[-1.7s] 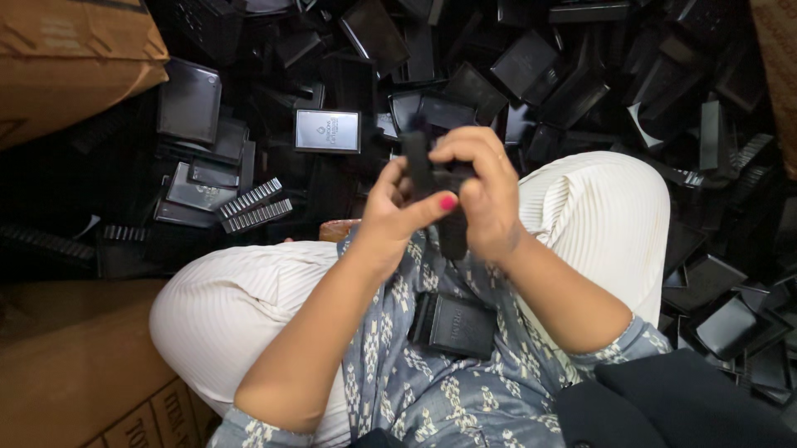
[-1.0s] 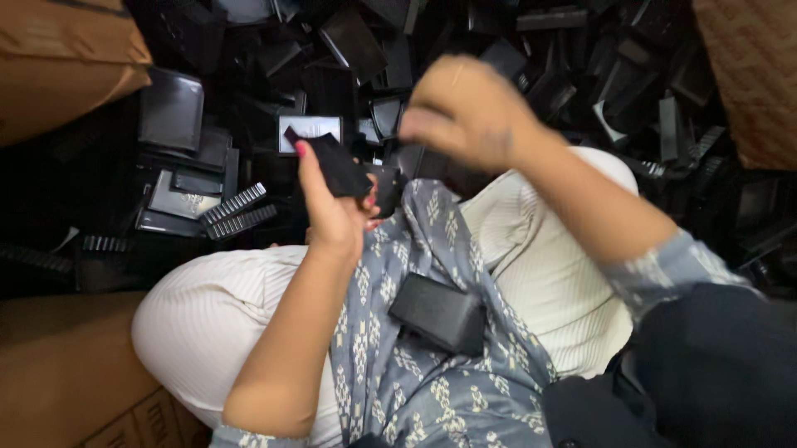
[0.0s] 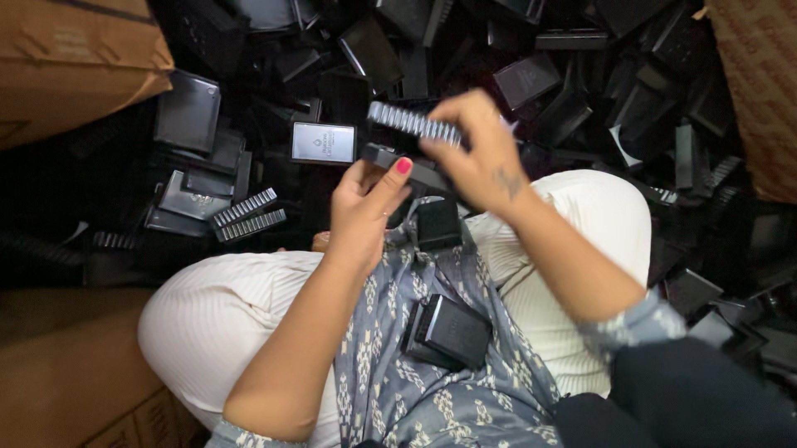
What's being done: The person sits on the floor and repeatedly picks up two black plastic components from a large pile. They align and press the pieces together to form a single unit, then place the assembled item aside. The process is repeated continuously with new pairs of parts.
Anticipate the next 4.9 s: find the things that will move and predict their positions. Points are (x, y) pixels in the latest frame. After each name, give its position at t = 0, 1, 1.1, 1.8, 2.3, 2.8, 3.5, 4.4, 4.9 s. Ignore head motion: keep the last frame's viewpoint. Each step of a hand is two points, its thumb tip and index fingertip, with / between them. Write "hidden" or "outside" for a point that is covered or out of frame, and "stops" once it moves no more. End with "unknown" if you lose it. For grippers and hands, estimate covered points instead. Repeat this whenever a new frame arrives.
black plastic case with logo: (421, 341) (421, 341) (421, 341) (421, 341) (421, 341) (421, 341) (440, 409) hidden hidden
black ribbed plastic case: (456, 330) (456, 330) (456, 330) (456, 330) (456, 330) (456, 330) (454, 400) hidden hidden
black notched case half: (405, 169) (379, 168) (397, 173) (501, 164) (476, 153) (494, 291) (463, 386) hidden hidden
black ribbed case half: (415, 123) (422, 171) (427, 181) (523, 171) (488, 160) (506, 310) (469, 398) hidden hidden
black plastic case half: (438, 224) (438, 224) (438, 224) (448, 234) (436, 200) hidden hidden hidden hidden
left hand: (399, 168)/(395, 154) (408, 204)/(383, 143) (414, 216)/(390, 145) (467, 253)/(441, 196) (412, 194)/(399, 163) (418, 192)/(411, 170) (415, 177)/(415, 164) (407, 181)/(405, 166) (384, 186)/(381, 167)
right hand: (430, 142)/(436, 117) (436, 225)/(433, 140) (434, 231)/(425, 151) (529, 126)/(486, 108) (451, 174)/(484, 129) (483, 325)/(477, 261) (455, 421)/(416, 323) outside (536, 300)/(534, 294)

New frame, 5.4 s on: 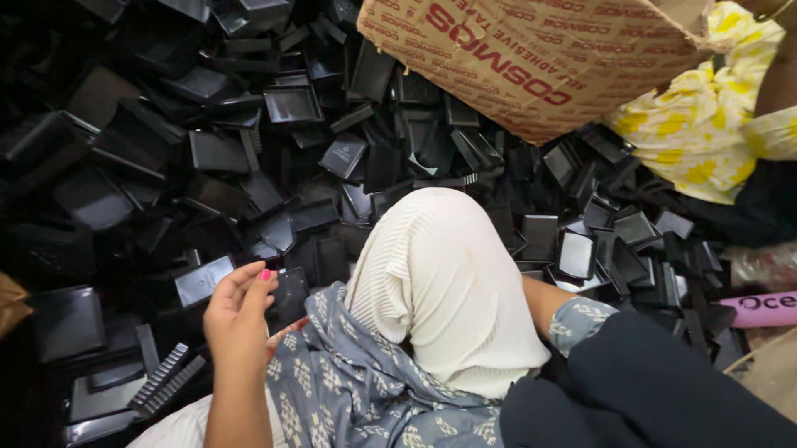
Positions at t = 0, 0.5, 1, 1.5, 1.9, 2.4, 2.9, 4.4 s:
left hand: (265, 276)/(261, 266) (277, 276)/(273, 268) (292, 279)/(287, 269) (301, 274)/(292, 263) (294, 288)/(275, 276) (355, 328)/(336, 305) (324, 277)/(283, 265) (314, 271)/(311, 247)
right hand: (444, 288)/(441, 282) (416, 137)/(409, 120) (503, 157)/(536, 145) (403, 166)/(434, 115) (318, 245)/(292, 203) (426, 165)/(450, 136) (354, 268)/(320, 218) (335, 318)/(318, 282)

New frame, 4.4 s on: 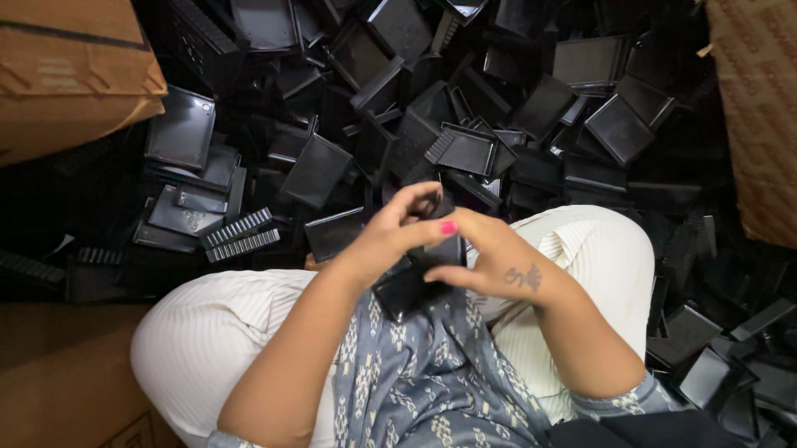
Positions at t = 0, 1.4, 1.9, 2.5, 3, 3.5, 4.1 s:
black notched case half: (405, 286) (380, 208) (425, 238) (432, 246) (756, 265) hidden hidden
black ribbed case half: (438, 243) (415, 232) (452, 236) (448, 250) (772, 273) hidden hidden
black notched case half: hidden hidden hidden hidden hidden (417, 252) (342, 165)
left hand: (441, 222)/(438, 185) (334, 175)/(402, 186) (434, 211)/(443, 188) (447, 238)/(463, 216) (462, 244)/(455, 202) (412, 284)/(399, 230) (365, 176)/(316, 133)
right hand: (433, 282)/(438, 235) (408, 284)/(427, 183) (438, 275)/(445, 191) (430, 283)/(431, 193) (604, 244)/(710, 216) unknown

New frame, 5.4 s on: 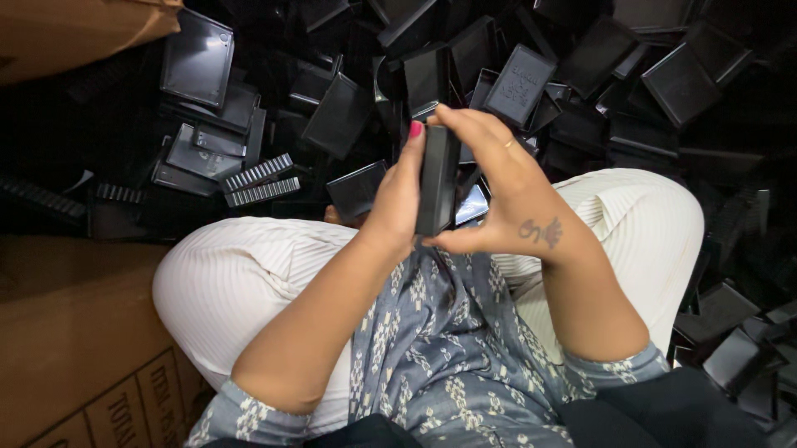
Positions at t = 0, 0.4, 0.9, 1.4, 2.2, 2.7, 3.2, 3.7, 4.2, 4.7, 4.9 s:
black notched case half: hidden hidden hidden (392, 122) (417, 150) (452, 165) (459, 141) (502, 229) hidden hidden hidden
black ribbed case half: hidden hidden (449, 144) (449, 144) (455, 147) (479, 137) (479, 142) (513, 231) hidden hidden hidden
left hand: (411, 126)/(451, 145) (411, 134)/(440, 143) (441, 154)/(429, 107) (402, 119)/(389, 85) (417, 119)/(436, 103) (450, 162)/(445, 97) (466, 197)/(455, 105) (502, 227)/(509, 184) (455, 157)/(459, 151) (435, 145)/(432, 139) (430, 151)/(427, 142)
right hand: (440, 241)/(452, 112) (434, 248)/(432, 129) unknown

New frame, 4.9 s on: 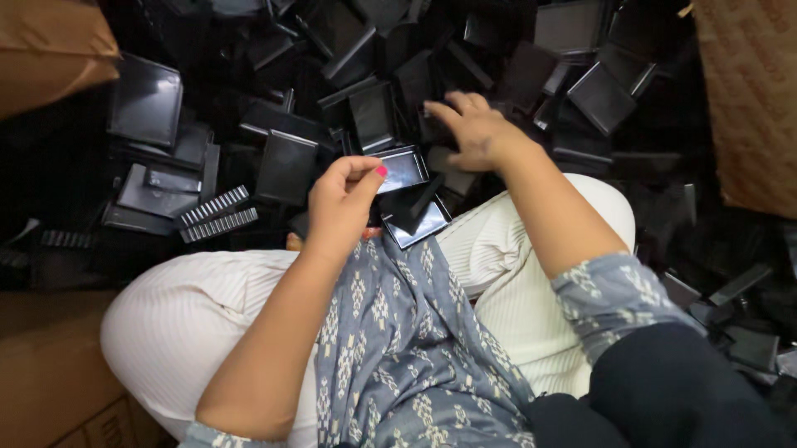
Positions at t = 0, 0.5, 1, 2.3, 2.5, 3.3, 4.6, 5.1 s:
shallow black plastic tray: (442, 124) (421, 156) hidden hidden hidden hidden hidden hidden
black notched case half: (398, 171) (407, 182) (414, 190) (358, 183) (363, 182) (345, 179) (385, 196) (761, 163)
black ribbed case half: hidden hidden hidden (459, 124) (461, 137) (365, 182) (396, 192) (785, 159)
left hand: (382, 173)/(380, 164) (408, 170)/(385, 158) (401, 172)/(396, 165) (323, 137)/(372, 166) (328, 137)/(376, 162) (308, 137)/(365, 149) (418, 205)/(401, 155) (391, 190)/(357, 116)
right hand: (454, 157)/(433, 97) (414, 199)/(390, 181) (441, 218)/(428, 136) (419, 172)/(436, 98) (429, 166)/(450, 88) (370, 233)/(366, 195) (401, 249)/(395, 145) (517, 194)/(660, 86)

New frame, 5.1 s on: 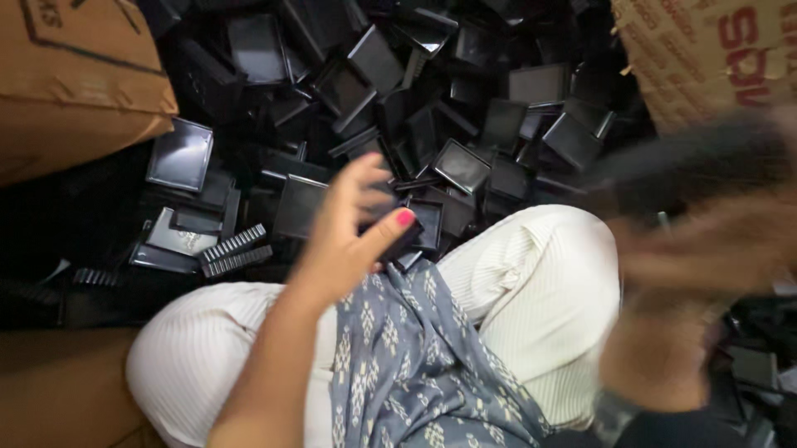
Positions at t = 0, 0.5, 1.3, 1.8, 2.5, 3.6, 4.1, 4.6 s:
black notched case half: (301, 207) (305, 205) (375, 185) (359, 207) (358, 189) (397, 223) (310, 181) (345, 207)
black plastic case half: (462, 165) (462, 165) (418, 154) (416, 153) hidden hidden hidden hidden
black ribbed case half: hidden hidden hidden hidden (414, 176) (431, 221) (748, 195) outside
left hand: (397, 220)/(365, 161) (337, 214)/(282, 184) (388, 189)/(381, 171) (338, 175)/(364, 185) (379, 195)/(361, 163) (426, 262)/(413, 185) (346, 176)/(322, 154) (308, 158)/(339, 164)

